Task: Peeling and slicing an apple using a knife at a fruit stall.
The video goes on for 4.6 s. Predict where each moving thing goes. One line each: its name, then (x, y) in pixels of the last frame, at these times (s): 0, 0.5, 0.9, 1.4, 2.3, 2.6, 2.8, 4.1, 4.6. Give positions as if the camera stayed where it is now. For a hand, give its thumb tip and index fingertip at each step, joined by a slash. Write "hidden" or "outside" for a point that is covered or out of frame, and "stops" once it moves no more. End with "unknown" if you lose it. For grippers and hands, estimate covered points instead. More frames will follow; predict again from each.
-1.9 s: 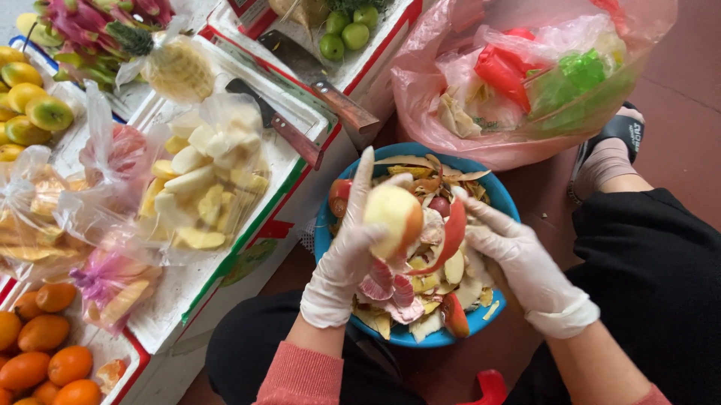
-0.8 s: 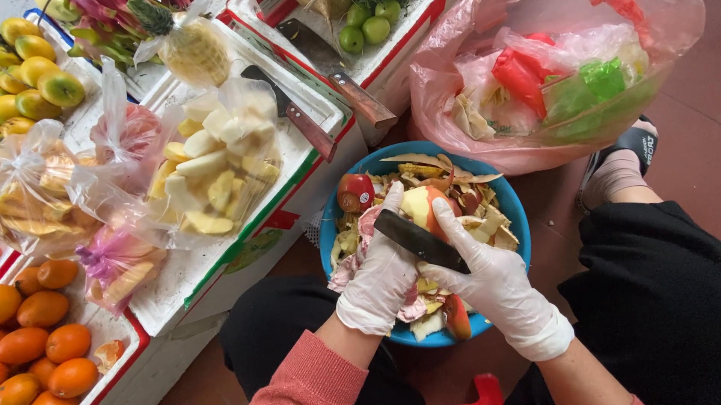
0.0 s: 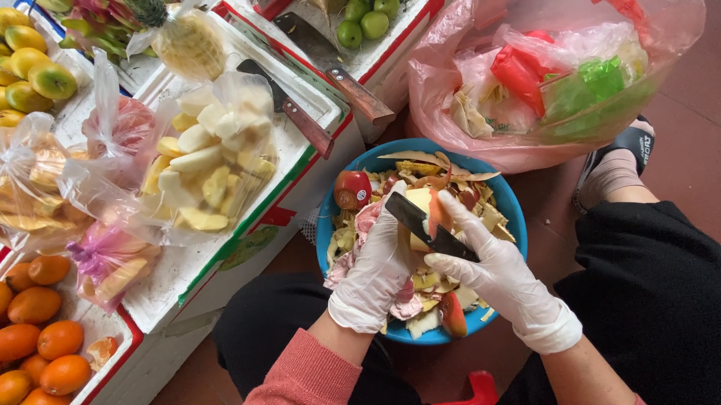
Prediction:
peeled apple: (424, 216) (422, 218) (424, 223) (422, 222) (418, 217) (404, 209) (412, 211) (407, 218) (405, 217)
dark-bladed knife with wooden handle: (442, 239) (450, 235) (456, 226) (457, 229) (481, 236) (469, 250) (436, 245) (444, 225) (446, 221)
left hand: (407, 185)/(416, 187) (411, 179)/(420, 176) (418, 186)/(427, 179) (425, 201)/(448, 188) (406, 187)/(421, 164) (376, 186)/(398, 182) (381, 186)/(416, 185) (398, 191)/(400, 169) (392, 208)/(393, 183)
right hand: (429, 258)/(444, 190) (440, 258)/(446, 194) (438, 250)/(440, 201) (450, 260)/(453, 203) (479, 226)/(461, 198) (457, 239)/(448, 202) (422, 262)/(440, 200) (432, 243)/(438, 200) (433, 247)/(440, 204)

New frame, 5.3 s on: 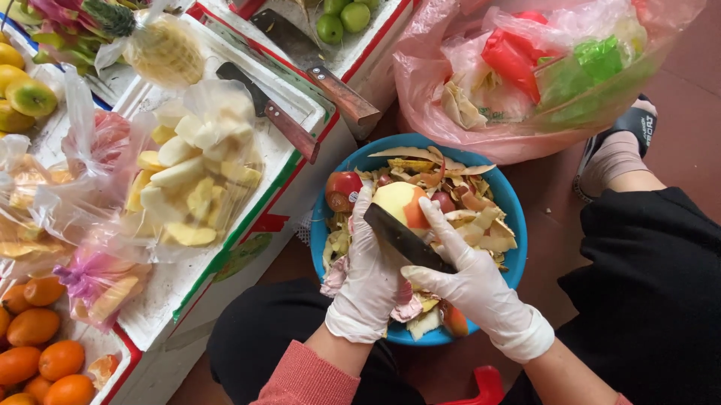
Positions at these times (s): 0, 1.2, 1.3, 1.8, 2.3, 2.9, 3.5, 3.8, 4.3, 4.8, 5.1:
dark-bladed knife with wooden handle: (422, 252) (426, 230) (427, 229) (430, 229) (434, 226) (442, 222) (419, 248) (418, 242) (425, 228) (430, 226) (430, 222)
left hand: (363, 199)/(401, 189) (374, 190)/(393, 182) (375, 188)/(391, 182) (377, 201)/(387, 190) (375, 199)/(388, 186) (376, 200)/(393, 186) (357, 199)/(393, 186) (357, 202)/(390, 188) (360, 199)/(381, 190) (361, 200)/(375, 188) (367, 196)/(380, 185)
right hand: (408, 269)/(425, 202) (420, 254)/(425, 206) (421, 253)/(426, 206) (420, 251)/(424, 205) (435, 250)/(434, 205) (445, 231)/(432, 205) (401, 264)/(425, 191) (406, 259)/(421, 199) (418, 250)/(424, 204) (424, 246)/(425, 206) (431, 242)/(425, 207)

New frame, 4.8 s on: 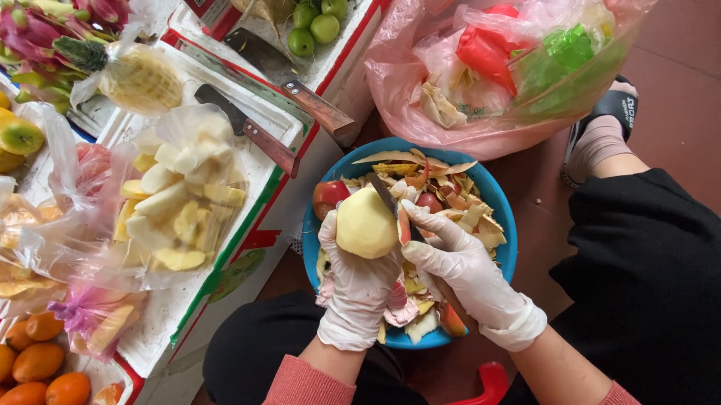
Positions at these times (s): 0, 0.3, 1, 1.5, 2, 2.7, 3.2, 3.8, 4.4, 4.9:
peeled apple: (367, 223) (368, 221) (367, 215) (360, 214) (348, 221) (331, 223) (328, 223) (354, 220) (393, 211) (394, 216)
dark-bladed knife with wooden handle: (411, 231) (410, 227) (398, 243) (445, 232) (435, 241) (444, 300) (475, 259) (492, 175) (413, 236) (408, 251)
red-skinned apple wedge: (452, 321) (452, 321) (452, 321) (452, 321) (452, 321) (452, 321) (458, 284) (470, 193) (464, 202) (464, 202)
left hand: (340, 211)/(354, 197) (344, 206)/(358, 194) (335, 214)/(370, 190) (323, 211)/(371, 185) (315, 220)/(345, 195) (286, 219)/(325, 204) (279, 219)/(317, 207) (320, 205)/(341, 196) (343, 200)/(377, 171) (344, 212)/(391, 182)
right hand: (406, 251)/(405, 210) (412, 247)/(404, 211) (384, 264)/(403, 189) (447, 224)/(426, 220) (428, 253)/(431, 221) (433, 328)/(455, 269) (463, 286)/(491, 227) (475, 198)/(506, 147) (413, 267)/(398, 214) (410, 284)/(422, 195)

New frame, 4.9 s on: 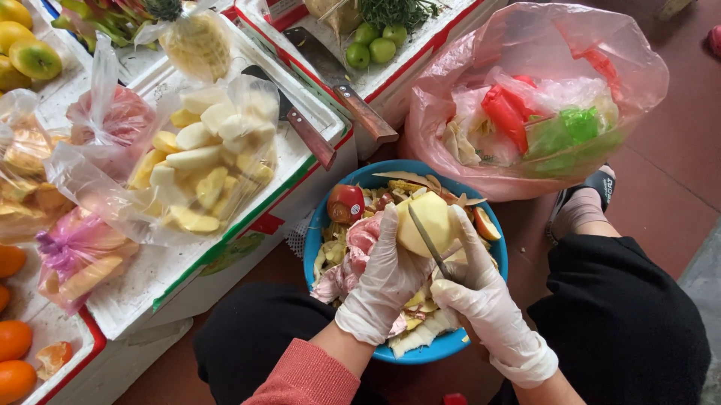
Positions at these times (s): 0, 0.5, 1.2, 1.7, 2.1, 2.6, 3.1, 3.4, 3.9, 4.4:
peeled apple: (426, 224) (427, 224) (427, 228) (429, 231) (431, 235) (424, 242) (404, 221) (416, 229) (431, 229) (431, 231)
dark-bladed knife with wooden handle: (437, 256) (441, 256) (441, 257) (444, 254) (448, 258) (494, 276) (457, 294) (478, 266) (449, 258) (445, 257)
left hand: (385, 209)/(426, 194) (405, 225)/(427, 191) (426, 236)/(425, 189) (435, 242)/(424, 190) (424, 242)/(438, 198) (439, 251)/(440, 219) (382, 198)/(398, 204) (398, 209)/(409, 204) (412, 211)/(428, 203) (415, 216)/(426, 204)
right hand: (436, 285)/(457, 210) (441, 282)/(463, 212) (444, 284)/(465, 218) (447, 274)/(465, 217) (458, 274)/(464, 218) (511, 295)/(489, 230) (451, 271)/(460, 251) (490, 262)/(477, 213) (448, 267)/(447, 220) (444, 264)/(436, 221)

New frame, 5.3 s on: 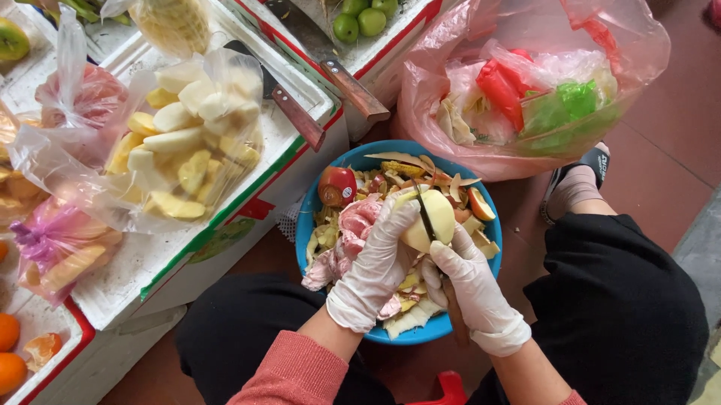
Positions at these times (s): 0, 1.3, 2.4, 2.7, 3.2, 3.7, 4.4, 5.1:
peeled apple: (424, 219) (395, 208) (420, 215) (422, 212) (428, 216) (433, 221) (389, 205) (414, 219)
dark-bladed knife with wooden handle: (433, 239) (436, 279) (433, 233) (435, 232) (437, 231) (448, 236) (443, 269) (429, 234)
left hand: (415, 202)/(424, 185) (377, 184)/(391, 189) (401, 189)/(412, 186) (439, 209)/(418, 183) (440, 211)/(422, 183) (430, 219)/(435, 193) (366, 180)/(384, 181) (400, 185)/(408, 189)
right hand: (432, 244)/(424, 215) (422, 255)/(440, 227) (432, 244)/(437, 199) (435, 242)/(438, 202) (436, 241)/(439, 208) (458, 246)/(449, 205) (435, 243)/(437, 227) (431, 243)/(431, 201)

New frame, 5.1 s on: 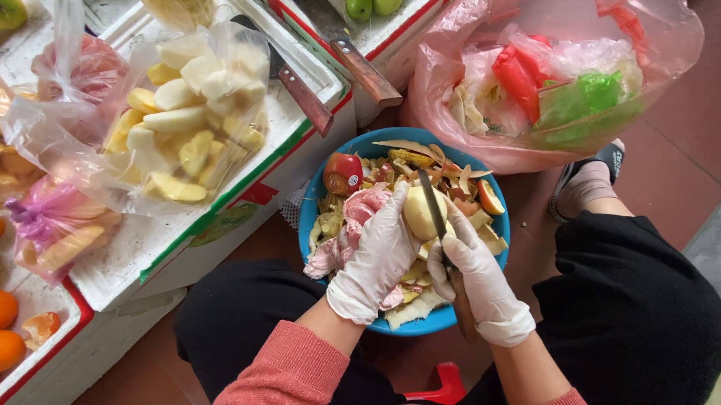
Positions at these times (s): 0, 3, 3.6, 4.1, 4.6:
peeled apple: (424, 211) hidden (410, 221) (433, 225) (431, 235)

